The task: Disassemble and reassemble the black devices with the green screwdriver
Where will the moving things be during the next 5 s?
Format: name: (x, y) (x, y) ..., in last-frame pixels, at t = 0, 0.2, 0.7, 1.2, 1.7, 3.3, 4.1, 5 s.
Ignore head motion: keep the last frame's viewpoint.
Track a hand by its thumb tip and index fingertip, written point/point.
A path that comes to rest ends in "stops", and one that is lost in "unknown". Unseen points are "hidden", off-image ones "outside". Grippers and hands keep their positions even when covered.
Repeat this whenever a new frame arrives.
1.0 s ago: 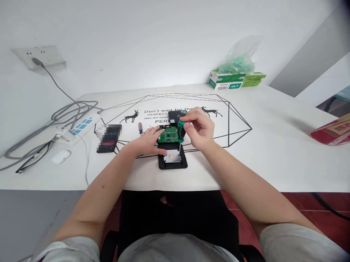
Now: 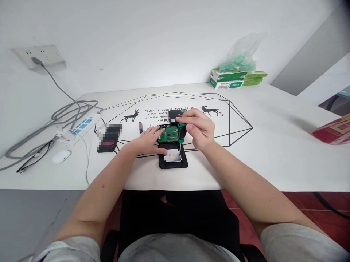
green and black screwdriver: (182, 132) (182, 132) (184, 129) (181, 132) (184, 129) (199, 123) (202, 125) (202, 125)
black device cover with label and metal plate: (173, 156) (173, 156) (173, 156) (173, 156) (173, 156) (177, 155) (166, 127) (168, 132)
left hand: (169, 153)/(165, 129) (169, 153)/(165, 129) (168, 153)/(165, 129) (169, 153)/(165, 129) (168, 153)/(166, 130) (178, 159)/(175, 152) (169, 130)/(163, 122) (161, 144)/(162, 125)
right hand: (186, 125)/(175, 122) (186, 123)/(176, 122) (173, 128)/(185, 123) (182, 125)/(179, 126) (172, 131)/(183, 123) (195, 112)/(196, 114) (171, 144)/(165, 119) (173, 144)/(166, 124)

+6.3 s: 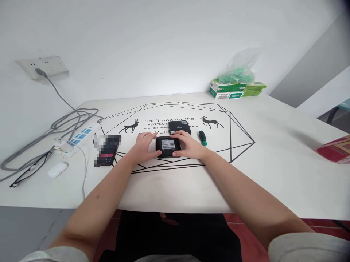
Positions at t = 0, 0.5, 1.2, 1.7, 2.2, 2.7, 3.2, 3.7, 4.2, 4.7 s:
left hand: (160, 151)/(159, 134) (162, 153)/(160, 141) (162, 153)/(161, 142) (162, 151)/(162, 138) (162, 154)/(163, 139) (159, 155)/(161, 139) (160, 151)/(160, 140) (160, 152)/(160, 136) (153, 137)/(155, 138) (155, 136)/(156, 138)
right hand: (171, 156)/(168, 138) (171, 155)/(170, 141) (170, 153)/(170, 142) (169, 153)/(171, 142) (174, 157)/(172, 142) (175, 155)/(170, 141) (174, 155)/(170, 141) (175, 155)/(170, 141) (185, 128)/(187, 129) (165, 140)/(167, 138)

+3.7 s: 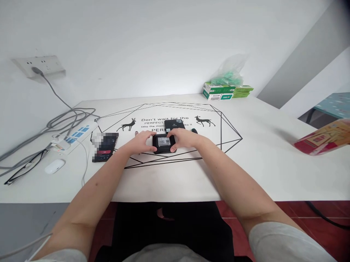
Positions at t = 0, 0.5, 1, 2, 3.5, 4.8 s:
left hand: (156, 149)/(157, 134) (150, 136)/(151, 137) (151, 134)/(152, 137) (155, 134)/(156, 137) (153, 138)/(153, 141) (152, 139)/(156, 141)
right hand: (170, 152)/(166, 139) (180, 127)/(182, 127) (161, 138)/(163, 136) (160, 141)/(163, 138) stops

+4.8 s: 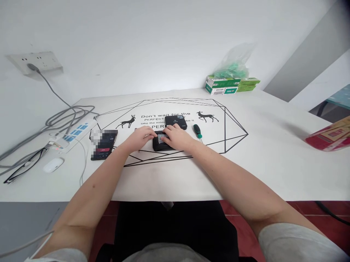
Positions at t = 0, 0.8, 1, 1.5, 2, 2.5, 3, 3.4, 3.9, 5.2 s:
green and black screwdriver: (198, 132) (198, 132) (198, 132) (198, 132) (198, 132) (198, 132) (199, 134) (190, 111) (176, 116) (175, 116)
left hand: (152, 135)/(156, 138) (146, 131)/(147, 135) (150, 130)/(150, 134) (160, 129)/(158, 135) (161, 141)/(159, 133) (162, 151)/(160, 133) (161, 152)/(160, 133) (162, 156)/(162, 135) stops
right hand: (161, 138)/(163, 134) (161, 138)/(163, 134) (162, 136)/(162, 132) (159, 132)/(157, 134) (176, 132)/(173, 136) (173, 132)/(171, 136) (191, 126)/(194, 122) (188, 115)/(189, 100) (175, 120)/(174, 104) (172, 122)/(172, 107)

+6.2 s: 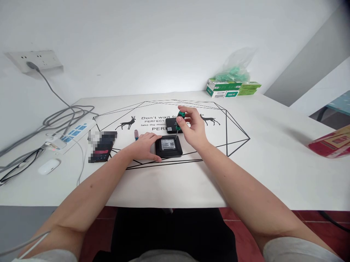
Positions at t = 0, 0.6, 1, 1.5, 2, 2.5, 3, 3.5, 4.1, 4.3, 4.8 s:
green and black screwdriver: (180, 121) (179, 121) (179, 121) (178, 121) (178, 122) (178, 121) (179, 121) (182, 116) (167, 130) (167, 133) (166, 134)
right hand: (177, 118)/(179, 112) (180, 117)/(176, 109) (181, 115)/(180, 110) (176, 118)/(177, 112) (180, 119)/(173, 111) (175, 119)/(176, 112) (178, 120)/(178, 111) (176, 119)/(184, 107) (164, 133)/(163, 121) (162, 135)/(162, 124) (171, 130)/(159, 123)

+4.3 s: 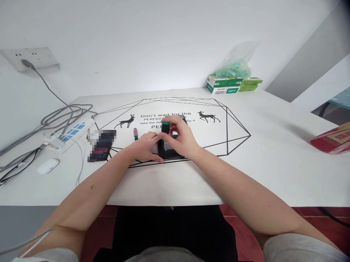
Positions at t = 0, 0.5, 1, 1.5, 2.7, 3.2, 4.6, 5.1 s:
left hand: (165, 163)/(166, 138) (164, 162)/(166, 140) (164, 162)/(166, 139) (164, 162)/(166, 139) (158, 143)/(157, 142) (151, 133)/(149, 138) (161, 160)/(162, 138) (161, 161)/(163, 137)
right hand: (161, 133)/(161, 122) (170, 128)/(157, 121) (165, 129)/(165, 122) (167, 129)/(164, 122) (167, 129)/(162, 122) (168, 128)/(162, 120) (167, 129)/(161, 121) (162, 132)/(159, 123)

